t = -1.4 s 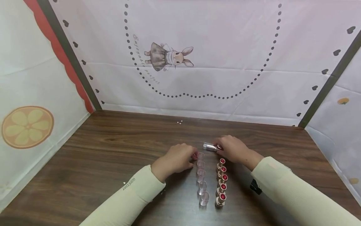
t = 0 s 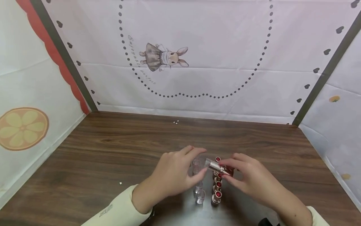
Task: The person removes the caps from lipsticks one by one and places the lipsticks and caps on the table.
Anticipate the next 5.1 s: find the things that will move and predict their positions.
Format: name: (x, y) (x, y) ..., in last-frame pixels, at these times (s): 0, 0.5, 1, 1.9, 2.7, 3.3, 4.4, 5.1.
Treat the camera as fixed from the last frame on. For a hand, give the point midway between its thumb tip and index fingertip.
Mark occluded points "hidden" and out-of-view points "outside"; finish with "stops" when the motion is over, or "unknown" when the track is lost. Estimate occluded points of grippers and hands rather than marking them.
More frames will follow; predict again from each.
red lipstick in metallic tube: (221, 168) (217, 182) stops
clear plastic lipstick cap: (212, 164) (208, 181) (206, 181) stops
left hand: (198, 159) (205, 182) (202, 183) (201, 183) (201, 183) (201, 182) (202, 181) (203, 183)
right hand: (212, 170) (209, 183) (207, 184) stops

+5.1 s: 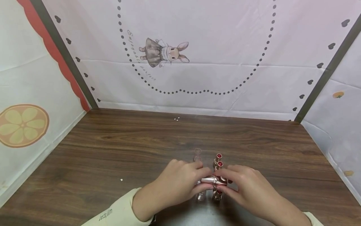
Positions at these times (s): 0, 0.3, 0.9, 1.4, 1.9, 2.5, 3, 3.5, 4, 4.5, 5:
red lipstick in metallic tube: (215, 180) (215, 180) (215, 180) (215, 182) (215, 183) (218, 179) (223, 164) (229, 146) (221, 148) (219, 150) (218, 150)
clear plastic lipstick cap: (206, 180) (206, 179) (206, 180) (206, 181) (206, 182) (206, 178) (202, 162) (188, 142) (192, 141) (196, 145) (196, 146)
left hand: (204, 180) (203, 180) (204, 180) (203, 182) (203, 182) (202, 179) (197, 162) (186, 143) (187, 142) (190, 146) (189, 148)
right hand: (207, 181) (207, 181) (207, 181) (206, 182) (206, 183) (208, 179) (214, 166) (219, 148) (212, 152) (211, 153) (210, 155)

